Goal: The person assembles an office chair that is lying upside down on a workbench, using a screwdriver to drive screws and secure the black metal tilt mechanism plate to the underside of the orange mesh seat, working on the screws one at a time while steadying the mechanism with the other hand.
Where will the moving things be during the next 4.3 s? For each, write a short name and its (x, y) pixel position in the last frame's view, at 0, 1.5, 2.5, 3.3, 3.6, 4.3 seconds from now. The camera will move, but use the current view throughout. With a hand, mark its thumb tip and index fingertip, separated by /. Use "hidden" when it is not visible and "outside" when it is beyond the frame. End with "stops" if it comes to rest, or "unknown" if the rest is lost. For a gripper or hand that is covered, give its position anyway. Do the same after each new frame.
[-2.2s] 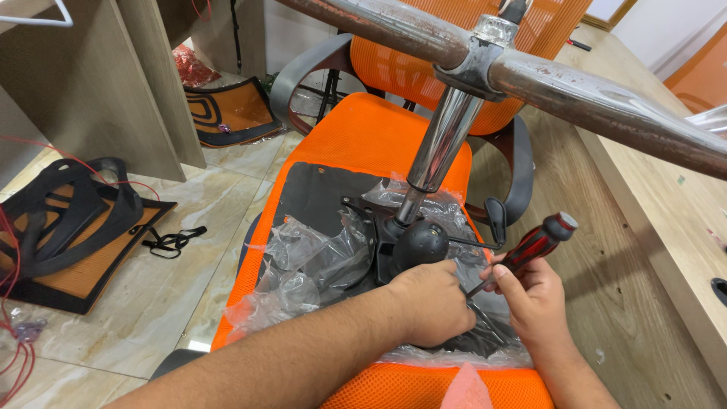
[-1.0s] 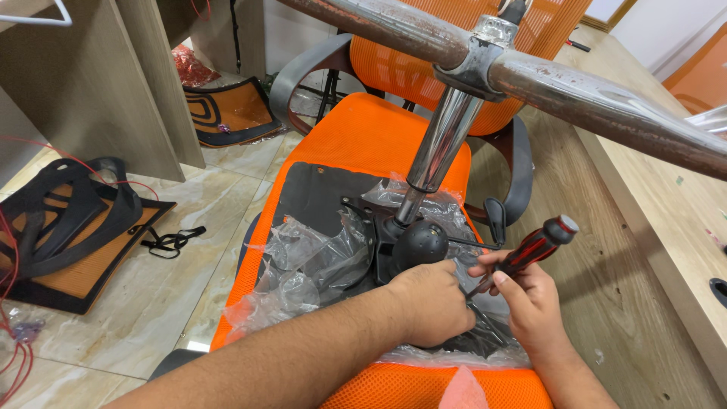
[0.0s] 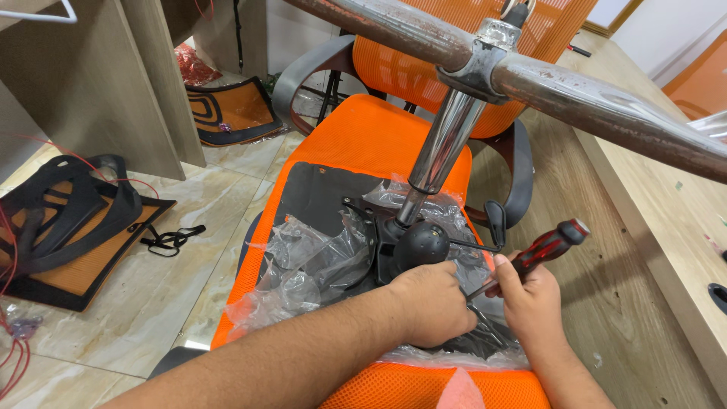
red and black screwdriver: (533, 257) (531, 253) (516, 242) (491, 236) (497, 236) (503, 237)
right hand: (500, 259)/(496, 275) (492, 264)/(491, 250) (514, 261)/(493, 240) (513, 228)/(482, 225) (525, 225)/(486, 233) (537, 225)/(493, 231)

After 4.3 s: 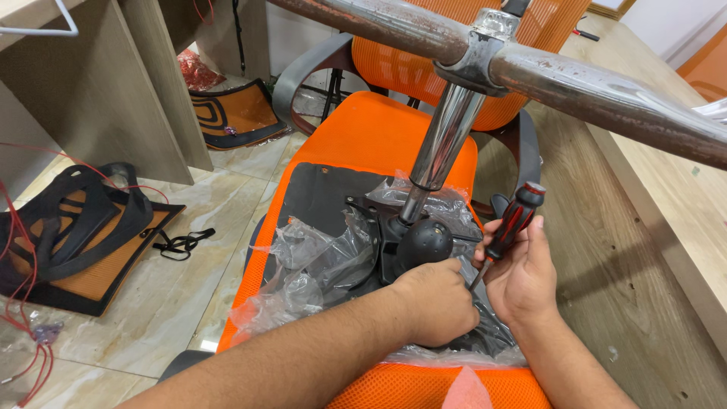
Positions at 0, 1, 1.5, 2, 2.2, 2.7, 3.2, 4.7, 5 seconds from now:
red and black screwdriver: (509, 232) (508, 231) (510, 232) (509, 232) (514, 235) (514, 233) (514, 233) (464, 238) (482, 233)
right hand: (544, 218)/(499, 225) (544, 218)/(504, 224) (543, 219)/(498, 224) (542, 220)/(496, 228) (535, 220)/(505, 224) (550, 217)/(500, 230) (554, 218)/(505, 227) (462, 259)/(459, 236) (471, 248)/(470, 238)

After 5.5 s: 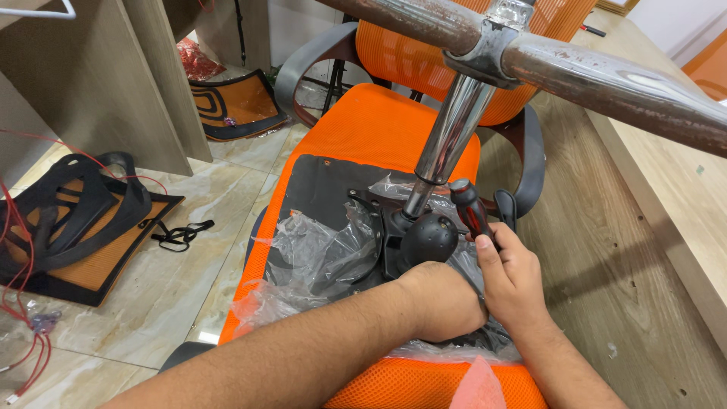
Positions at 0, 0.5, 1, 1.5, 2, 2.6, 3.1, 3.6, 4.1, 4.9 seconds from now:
red and black screwdriver: (478, 227) (478, 225) (469, 228) (468, 227) (480, 224) (469, 228) (467, 228) (484, 222) (491, 218) (520, 221)
right hand: (481, 238)/(473, 238) (482, 234)/(473, 240) (472, 237)/(466, 247) (469, 241)/(463, 247) (478, 241)/(476, 236) (468, 239)/(468, 239) (467, 242)/(466, 250) (483, 238)/(474, 245) (483, 233)/(481, 238) (505, 230)/(501, 220)

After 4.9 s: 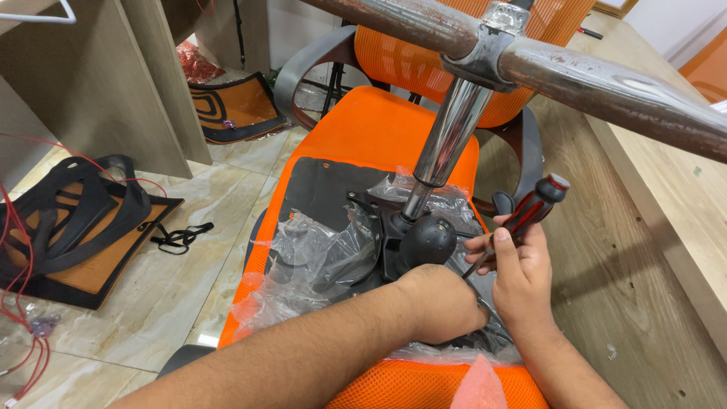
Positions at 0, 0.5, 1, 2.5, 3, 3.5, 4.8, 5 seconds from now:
red and black screwdriver: (518, 223) (490, 225) (514, 226) (499, 223) (489, 227) (521, 233) (515, 225) (493, 231)
right hand: (503, 232)/(499, 222) (471, 243)/(476, 227) (489, 232)/(489, 227) (471, 242)/(476, 226) (473, 246)/(473, 239) (489, 234)/(492, 228) (490, 230)/(488, 228) (467, 240)/(465, 234)

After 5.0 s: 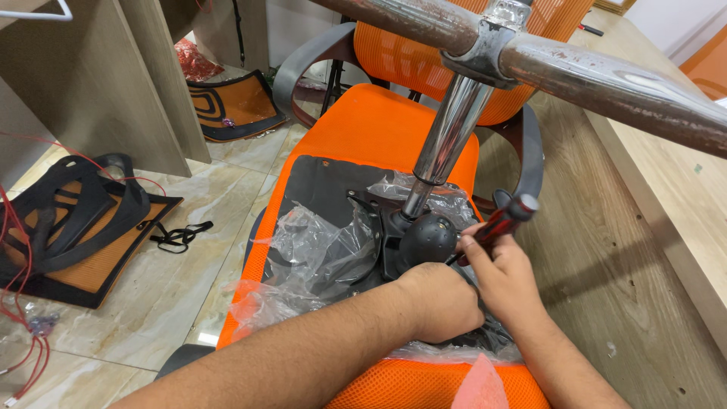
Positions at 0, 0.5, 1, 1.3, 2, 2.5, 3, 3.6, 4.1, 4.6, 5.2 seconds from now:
red and black screwdriver: (494, 229) (529, 227) (522, 226) (510, 227) (516, 224) (497, 222) (506, 223) (496, 224) (504, 222) (506, 221) (508, 229)
right hand: (467, 239)/(466, 233) (505, 230)/(500, 224) (493, 233)/(492, 222) (484, 233)/(480, 225) (494, 231)/(491, 229) (475, 237)/(474, 230) (480, 235)/(482, 229) (477, 237)/(478, 230) (481, 232)/(484, 226) stops

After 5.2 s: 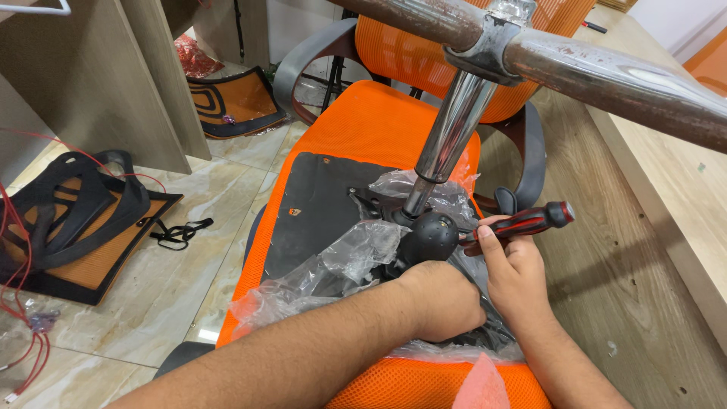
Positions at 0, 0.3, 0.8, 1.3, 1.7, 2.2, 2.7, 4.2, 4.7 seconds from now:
red and black screwdriver: (510, 227) (530, 228) (510, 227) (511, 226) (511, 226) (512, 227) (521, 225) stops
right hand: (484, 229)/(482, 225) (507, 225)/(502, 225) (485, 229)/(479, 227) (484, 231)/(479, 228) (484, 230)/(479, 226) (484, 231)/(480, 226) (496, 225)/(492, 227) stops

